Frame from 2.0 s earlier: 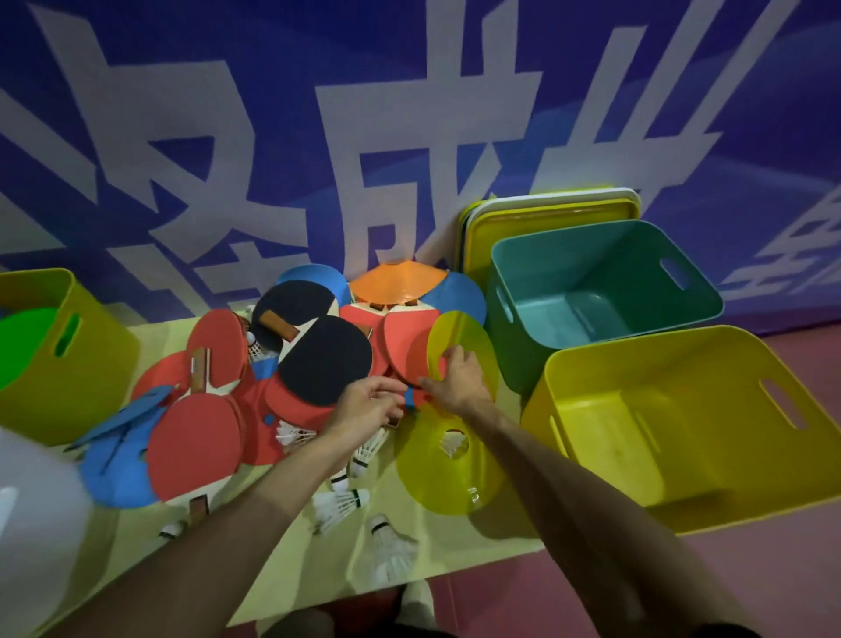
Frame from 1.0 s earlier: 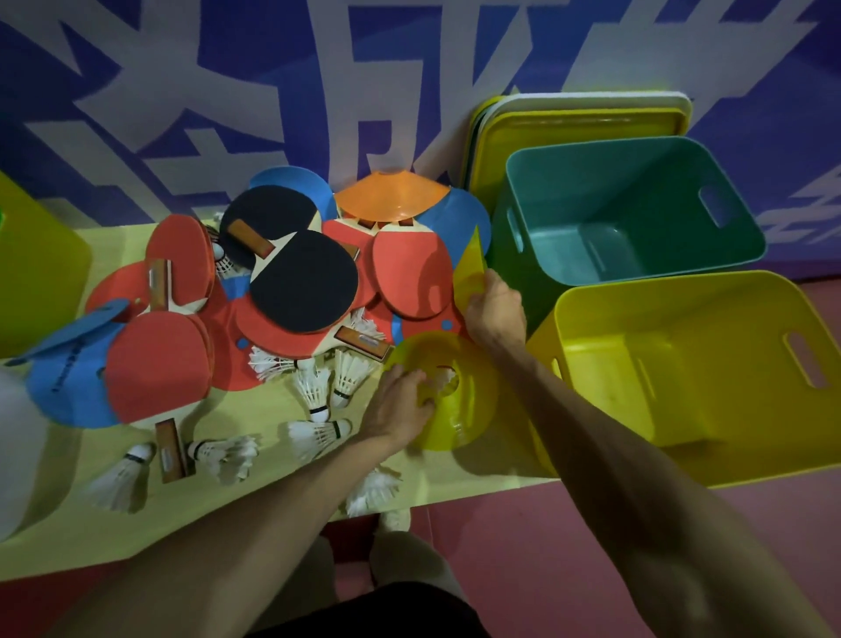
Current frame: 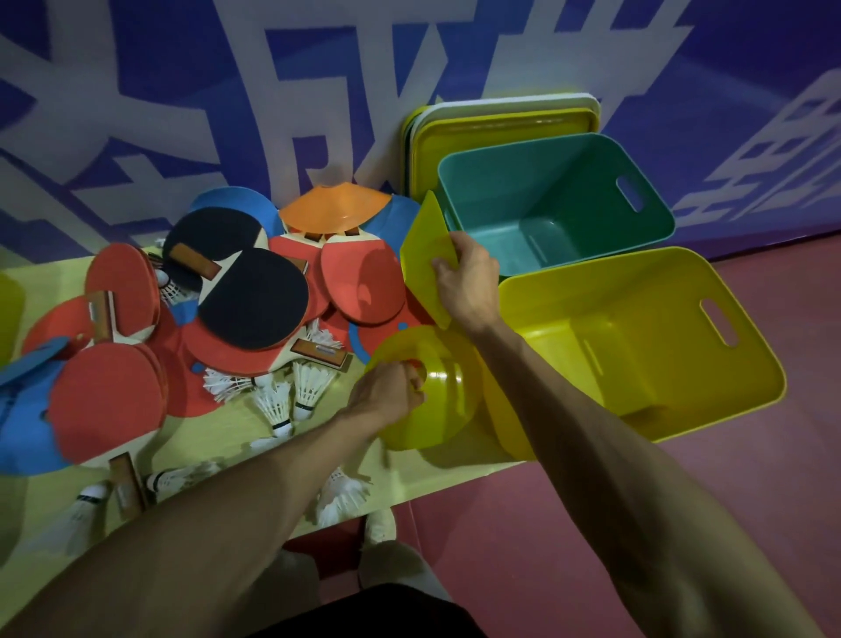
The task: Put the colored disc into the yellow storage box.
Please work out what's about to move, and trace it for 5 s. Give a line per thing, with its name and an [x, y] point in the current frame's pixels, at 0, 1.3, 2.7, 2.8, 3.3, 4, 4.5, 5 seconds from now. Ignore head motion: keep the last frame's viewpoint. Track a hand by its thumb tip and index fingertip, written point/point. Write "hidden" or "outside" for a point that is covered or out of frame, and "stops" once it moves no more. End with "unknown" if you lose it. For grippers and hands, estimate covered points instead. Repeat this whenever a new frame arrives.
yellow disc cone: [427, 257] outside outside outside outside outside stops
yellow disc cone: [424, 387] outside outside outside outside outside outside hidden
left hand: [425, 392]/[418, 388] outside outside outside outside outside [176, 262]/[195, 253] [271, 258]/[286, 253]
right hand: [437, 259]/[440, 244] outside outside outside outside [28, 231]/[26, 246] [261, 232]/[257, 245] [375, 242]/[370, 238]

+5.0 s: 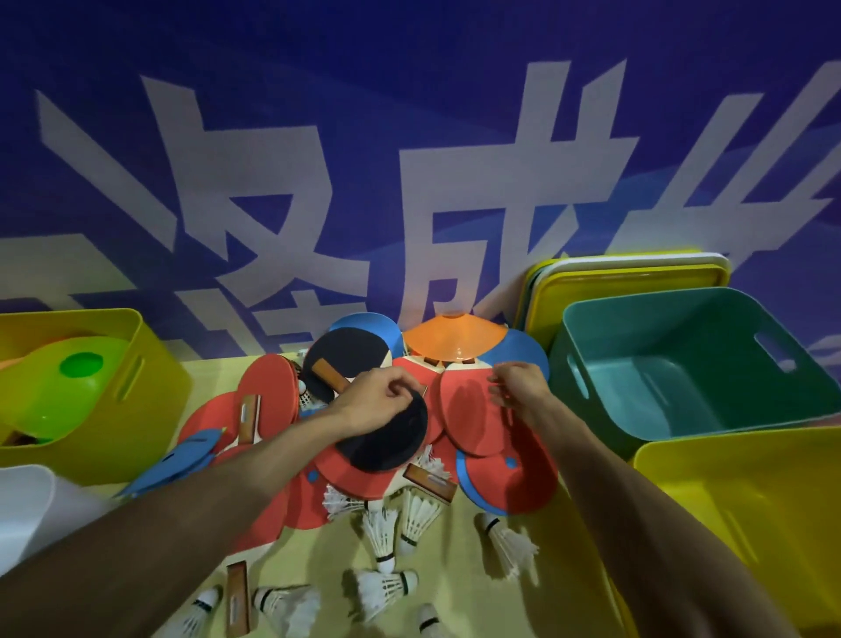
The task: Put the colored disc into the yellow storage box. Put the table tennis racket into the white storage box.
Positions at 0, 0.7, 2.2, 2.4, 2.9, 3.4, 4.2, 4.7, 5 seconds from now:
orange disc cone: [453, 337] [409, 309] [22, 328] [14, 358] [60, 388] stops
red table tennis racket: [258, 520] [258, 520] [258, 520] [258, 520] [258, 520] [258, 520] [258, 520] [245, 498] [232, 496]
left hand: [408, 394]/[421, 391] [400, 333]/[404, 342] outside outside [1, 383]/outside [131, 425]/[127, 401] [259, 582]/[216, 559] [261, 581]/[205, 566] [246, 557]/[196, 555]
right hand: [496, 378]/[493, 376] [434, 327]/[435, 317] [133, 368]/[126, 361] [107, 379]/[100, 374] [137, 398]/[132, 400] [257, 411]/[247, 413] [357, 498]/[347, 496] [365, 494]/[360, 498] [386, 466]/[376, 466]

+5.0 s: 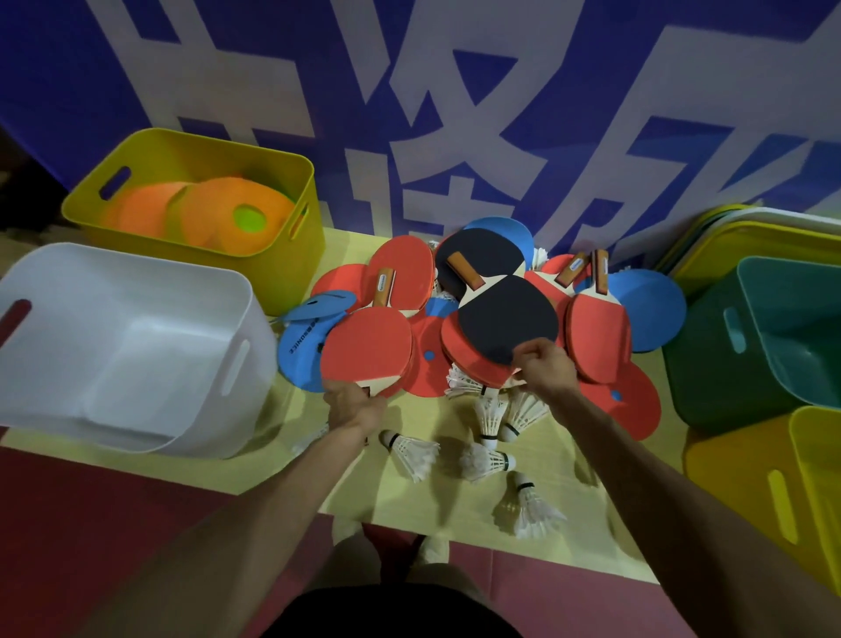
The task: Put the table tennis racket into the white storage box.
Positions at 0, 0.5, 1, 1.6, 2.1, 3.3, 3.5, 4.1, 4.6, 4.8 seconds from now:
red table tennis racket: [367, 350] [375, 329] [394, 264] [179, 211] [60, 295] [155, 426] stops
black table tennis racket: [506, 317] [508, 318] [500, 299] [339, 192] [147, 205] [133, 363] [152, 374] [173, 383] stops
left hand: [379, 400]/[336, 386] [384, 379]/[350, 356] [372, 311]/[362, 284] [158, 270]/[127, 239] outside [39, 326]/[38, 308] [39, 333]/[39, 317] [163, 295]/[171, 279] [341, 323]/[345, 313] [364, 357]/[365, 354]
right hand: [522, 359]/[511, 357] [527, 334]/[568, 338] [526, 314]/[530, 318] [382, 222]/[384, 220] [199, 216]/[206, 206] [176, 331]/[177, 329] [191, 361]/[206, 357] [253, 267]/[244, 267] [465, 317]/[454, 311] [505, 339]/[497, 333]

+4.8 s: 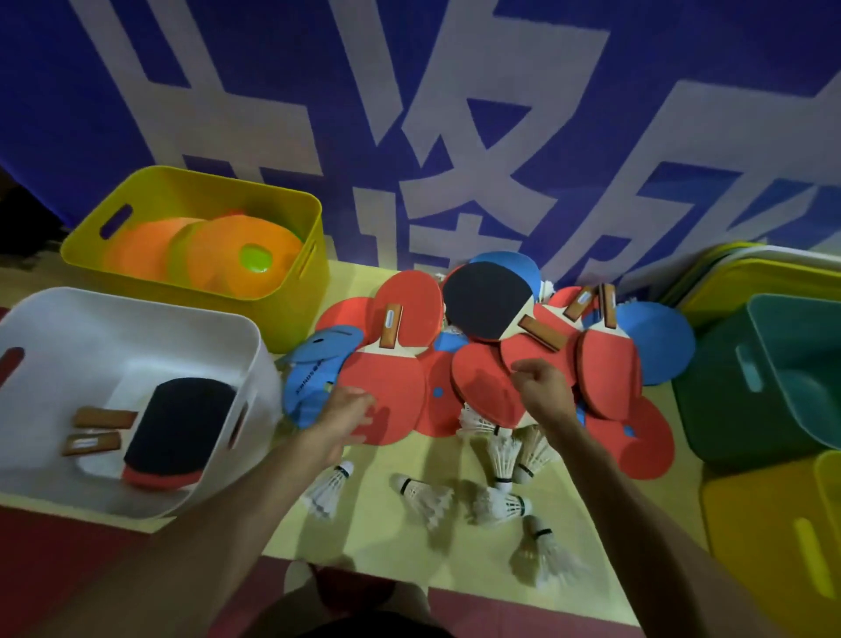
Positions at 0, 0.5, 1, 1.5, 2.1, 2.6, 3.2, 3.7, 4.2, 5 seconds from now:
red table tennis racket: [382, 392] [380, 389] [380, 389] [376, 373] [360, 314] [83, 315] [99, 400] [69, 423] hidden hidden
red table tennis racket: [488, 384] [487, 384] [491, 379] [492, 366] [481, 283] [248, 210] [154, 292] [135, 396] [140, 415] [136, 415]
left hand: [373, 400]/[375, 397] [373, 403]/[368, 406] [362, 407]/[360, 410] [357, 388]/[344, 386] [323, 310]/[309, 309] outside [33, 361]/[37, 362] [36, 362]/[63, 353] [34, 353]/[54, 339] [348, 335]/[360, 326]
right hand: [517, 378]/[509, 371] [533, 415]/[539, 422] [529, 409]/[536, 411] [514, 396]/[523, 408] [500, 323]/[487, 333] [300, 295]/[289, 254] [208, 329]/[193, 298] [182, 377]/[168, 359] [173, 411]/[181, 406] [433, 308]/[421, 298]

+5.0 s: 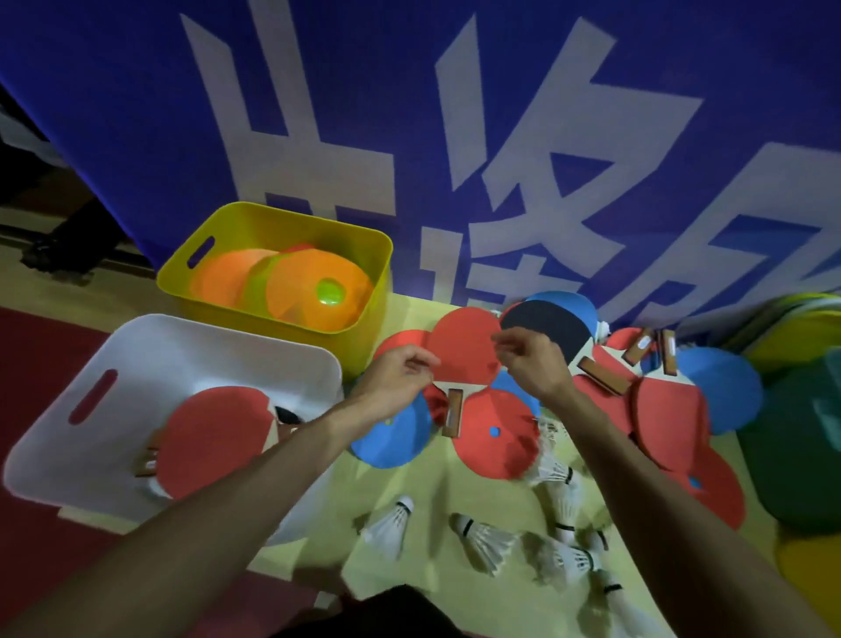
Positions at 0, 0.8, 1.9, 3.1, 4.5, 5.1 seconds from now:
red table tennis racket: [464, 350] [457, 352] [416, 209] [217, 386] [271, 408] [271, 408]
black table tennis racket: [548, 332] [540, 343] [508, 263] [306, 254] [208, 428] [208, 428]
left hand: [428, 375]/[442, 367] [468, 420]/[445, 413] [413, 313]/[415, 303] [79, 402]/[86, 404] [163, 368]/[176, 347] [425, 351]/[435, 335]
right hand: [505, 350]/[492, 340] [588, 375]/[594, 361] [540, 328]/[548, 346] [341, 304]/[353, 306] [262, 392]/[258, 374] [525, 362]/[510, 350]

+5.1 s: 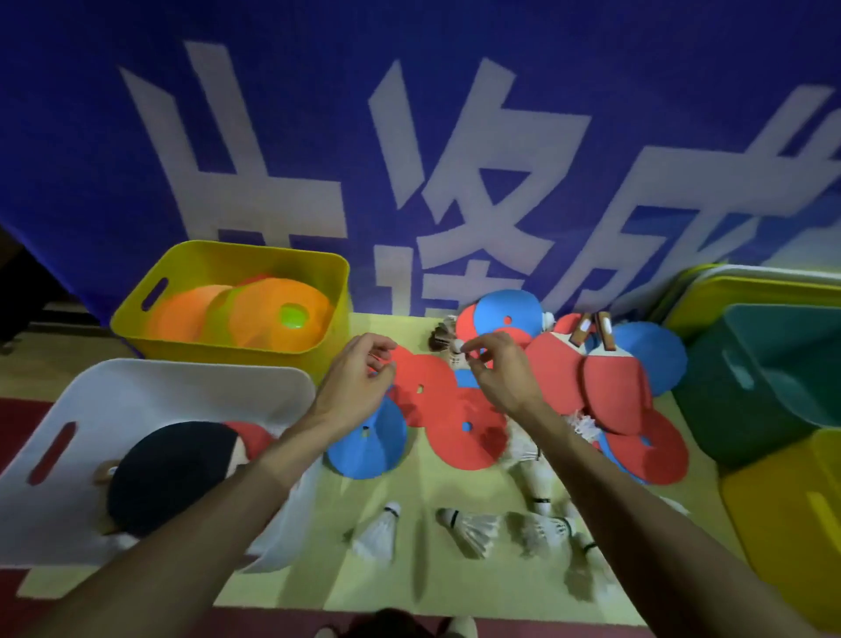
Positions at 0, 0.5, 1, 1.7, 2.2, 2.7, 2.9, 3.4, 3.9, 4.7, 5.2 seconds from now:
red table tennis racket: [556, 371] [556, 371] [556, 371] [548, 386] [546, 367] [509, 284] [428, 244] [222, 258] [131, 357] [210, 463] [208, 489]
red table tennis racket: [615, 388] [615, 388] [615, 388] [632, 376] [646, 361] [587, 285] [509, 256] [389, 246] [242, 230] [191, 412] [161, 454]
left hand: [389, 362]/[396, 347] [536, 385]/[535, 373] [549, 343]/[551, 339] [586, 335]/[570, 322] [580, 310]/[566, 302] [483, 252]/[471, 240] [375, 225]/[358, 214] [133, 289]/[132, 296] [21, 406]/[31, 407] [98, 446]/[103, 456] [62, 440]/[93, 418]
right hand: [476, 360]/[462, 352] [641, 386]/[633, 373] [599, 338]/[611, 332] [631, 305]/[640, 317] [649, 286]/[656, 299] [639, 229]/[628, 257] [585, 232]/[581, 245] [416, 280]/[416, 285] [316, 318]/[313, 299] [306, 395]/[289, 395] [277, 424]/[272, 438]

